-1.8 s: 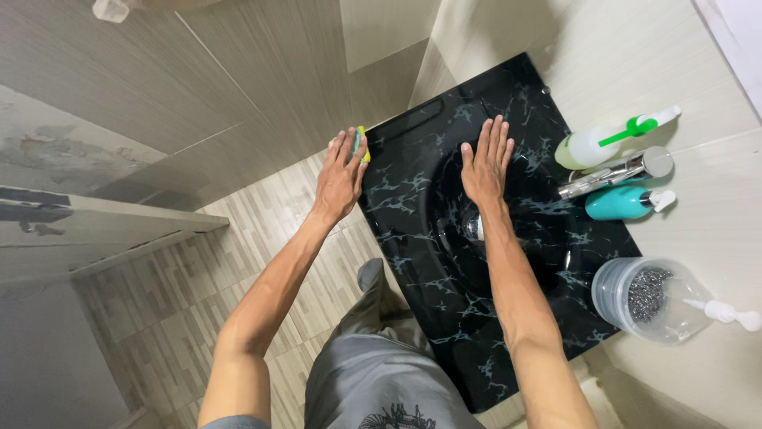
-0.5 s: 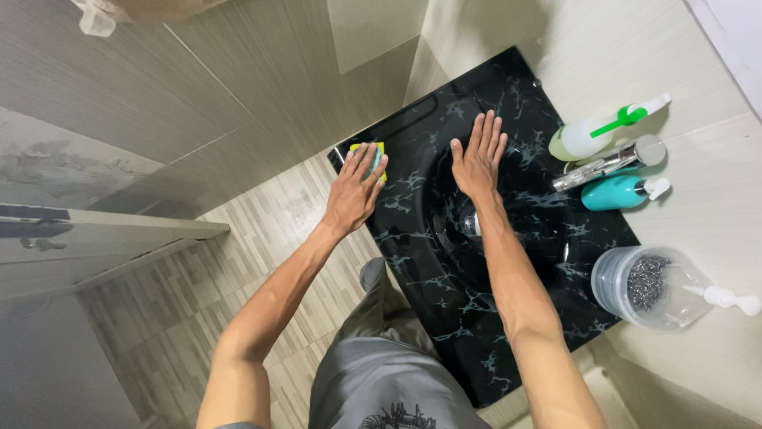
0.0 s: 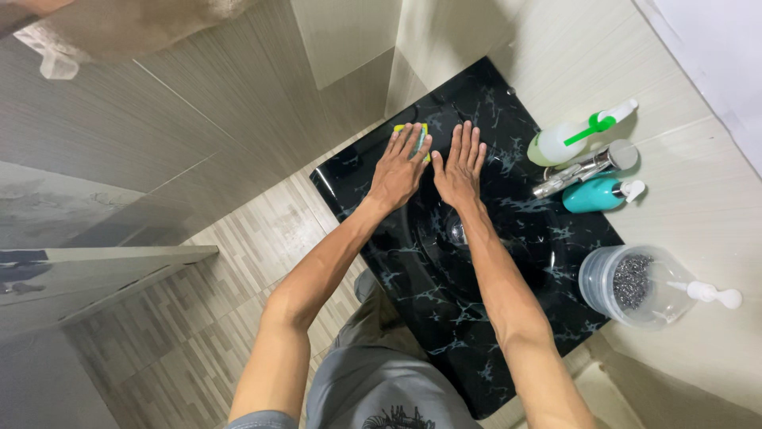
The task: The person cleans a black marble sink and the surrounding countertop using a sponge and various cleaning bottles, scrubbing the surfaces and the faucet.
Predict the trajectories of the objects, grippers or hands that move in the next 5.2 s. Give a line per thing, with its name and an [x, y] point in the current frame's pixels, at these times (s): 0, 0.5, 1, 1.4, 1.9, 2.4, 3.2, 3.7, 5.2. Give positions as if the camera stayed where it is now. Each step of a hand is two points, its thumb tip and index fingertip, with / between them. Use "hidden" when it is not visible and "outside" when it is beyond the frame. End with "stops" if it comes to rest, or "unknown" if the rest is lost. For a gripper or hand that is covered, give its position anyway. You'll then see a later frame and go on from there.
yellow sponge: [413, 139] [357, 183] [370, 177] [419, 141] [376, 186] [352, 201] [413, 168] [351, 218] [357, 236]
left hand: [426, 161]/[429, 135] [367, 207]/[372, 180] [382, 199]/[386, 172] [429, 167]/[435, 140] [382, 210]/[390, 185] [363, 224]/[368, 196] [420, 193]/[425, 168] [362, 243]/[366, 215] [366, 263]/[371, 235]

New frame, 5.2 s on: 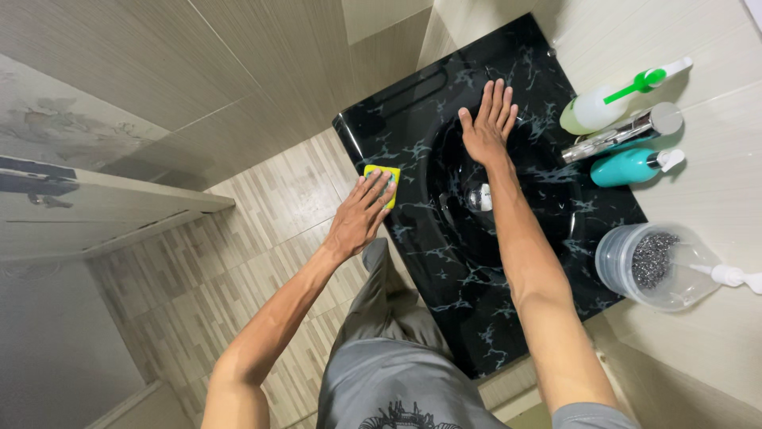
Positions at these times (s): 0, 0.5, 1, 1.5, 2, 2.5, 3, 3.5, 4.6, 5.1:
yellow sponge: [382, 184] [420, 160] [429, 164] [390, 190] [362, 135] [357, 102] [360, 152] [352, 118] [499, 48] [532, 40]
left hand: [388, 211]/[396, 183] [431, 188]/[438, 161] [436, 193]/[444, 169] [393, 216]/[400, 188] [377, 155]/[365, 125] [366, 114]/[354, 88] [373, 173]/[358, 146] [367, 133]/[354, 105] [505, 53]/[505, 20] [537, 52]/[540, 12]

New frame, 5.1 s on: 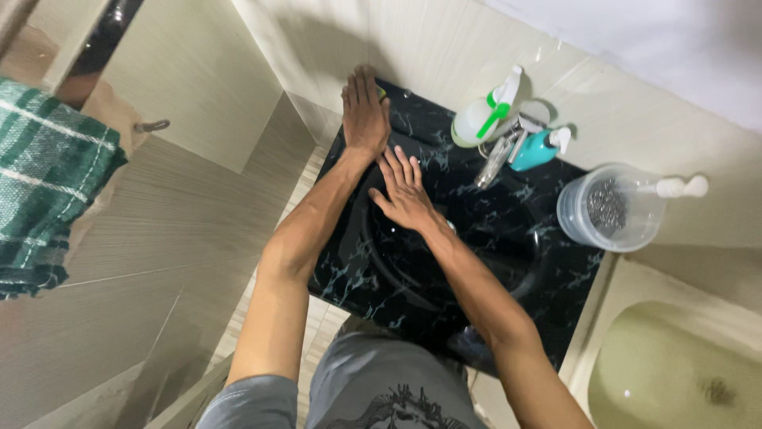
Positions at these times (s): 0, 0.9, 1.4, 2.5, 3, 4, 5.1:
yellow sponge: [376, 94] [399, 106] [403, 150] [447, 181] [490, 195] [532, 185] [522, 175]
teal pump soap bottle: [536, 150] [536, 150] [536, 150] [536, 150] [536, 150] [518, 162] [451, 205]
left hand: [387, 100]/[367, 71] [402, 120]/[406, 111] [402, 174]/[407, 164] [430, 164]/[432, 155] [450, 188]/[438, 186] [524, 197]/[544, 152] [446, 206]/[462, 195]
right hand: [371, 193]/[382, 155] [378, 201]/[385, 163] [405, 194]/[421, 154] [439, 200]/[461, 173] [485, 209]/[492, 189] [519, 177]/[545, 154] [508, 194]/[512, 169]

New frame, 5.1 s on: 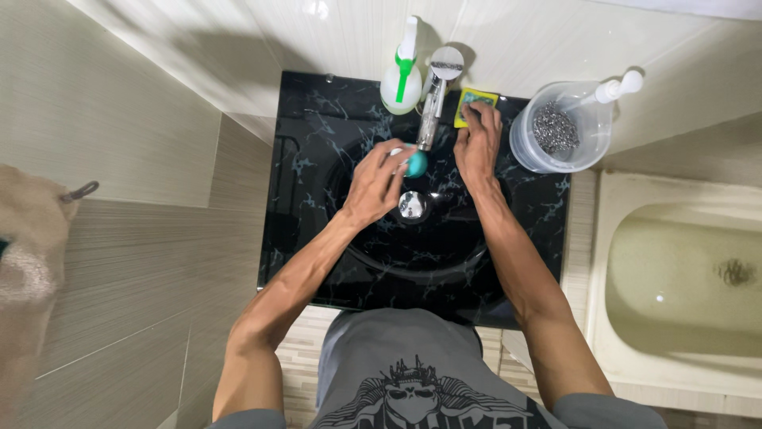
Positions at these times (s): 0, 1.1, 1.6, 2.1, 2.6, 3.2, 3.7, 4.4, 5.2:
yellow sponge: [476, 108] [455, 116] [479, 143] [501, 186] [516, 194] [526, 189] [487, 160] [448, 121] [453, 229]
teal pump soap bottle: [412, 162] [422, 176] [459, 137] [491, 112] [493, 95] [486, 86] stops
left hand: [404, 165]/[413, 148] [418, 182]/[423, 165] [456, 152]/[469, 130] [491, 107]/[500, 86] [499, 87]/[493, 70] [492, 162]/[502, 145] [437, 183]/[442, 175] [366, 158]/[366, 143] [363, 146]/[357, 141]
right hand: [469, 132]/[464, 106] [461, 141]/[450, 120] [477, 167]/[466, 145] [506, 211]/[493, 194] [518, 217]/[509, 205] [527, 207]/[523, 192] [486, 181]/[480, 163] [449, 140]/[444, 129] [462, 240]/[460, 230]

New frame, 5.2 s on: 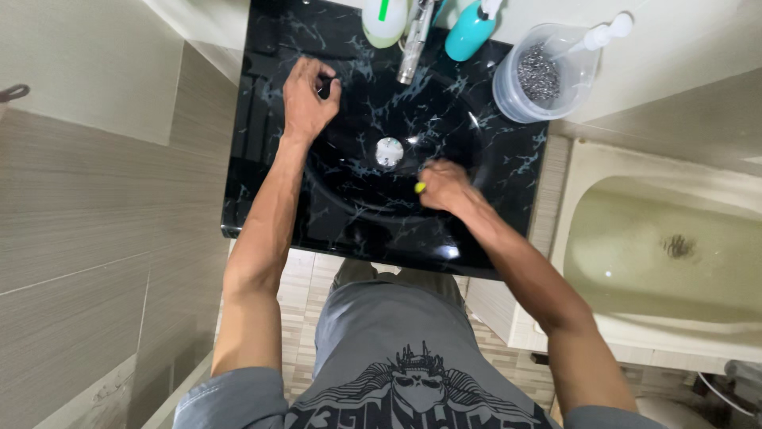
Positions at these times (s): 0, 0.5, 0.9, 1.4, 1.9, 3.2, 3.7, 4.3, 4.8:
yellow sponge: [424, 186] [348, 119] [410, 90] [386, 181] [384, 111] [363, 168] [400, 126] [337, 155] [395, 119]
left hand: [335, 83]/[329, 77] [327, 81]/[327, 73] [324, 79]/[327, 66] [323, 73]/[327, 60] [322, 73]/[324, 59] [324, 77]/[323, 64] [324, 81]/[323, 68] [317, 80]/[314, 68] [316, 82]/[313, 72]
right hand: [432, 197]/[431, 188] [345, 112]/[349, 115] [408, 83]/[413, 84] [384, 191]/[390, 186] [391, 110]/[383, 114] [372, 174]/[362, 167] [409, 129]/[402, 127] [343, 158]/[329, 150] [400, 140]/[387, 126]

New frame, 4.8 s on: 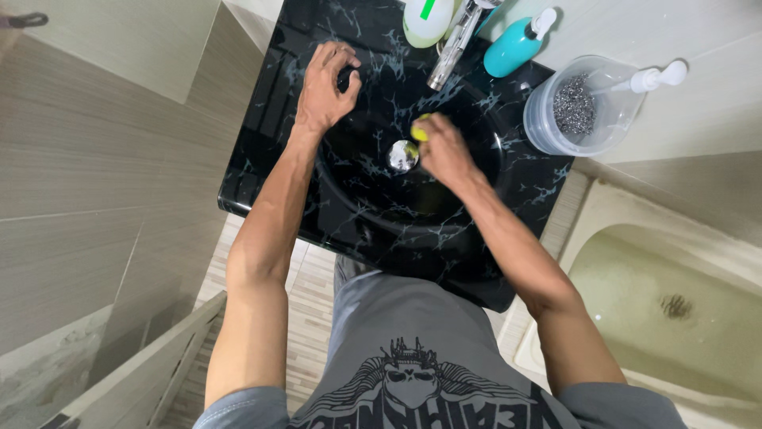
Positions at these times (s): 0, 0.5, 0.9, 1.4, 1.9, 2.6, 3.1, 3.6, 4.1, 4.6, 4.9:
yellow sponge: [423, 129] [405, 143] [396, 168] [357, 157] [345, 121] [362, 89] [320, 126] [430, 161] [346, 145] [358, 112] [414, 88]
left hand: [353, 75]/[352, 65] [353, 74]/[350, 63] [353, 74]/[348, 61] [350, 75]/[347, 62] [345, 74]/[342, 63] [338, 66]/[341, 58] [340, 62]/[344, 60] [345, 70]/[343, 63] stops
right hand: [423, 151]/[413, 135] [408, 156]/[398, 142] [413, 183]/[398, 183] [354, 153]/[351, 147] [341, 116]/[340, 107] [359, 82]/[367, 82] [329, 133]/[327, 126] [434, 173]/[438, 160] [358, 149]/[352, 144] [360, 133]/[349, 120] [415, 110]/[410, 91]

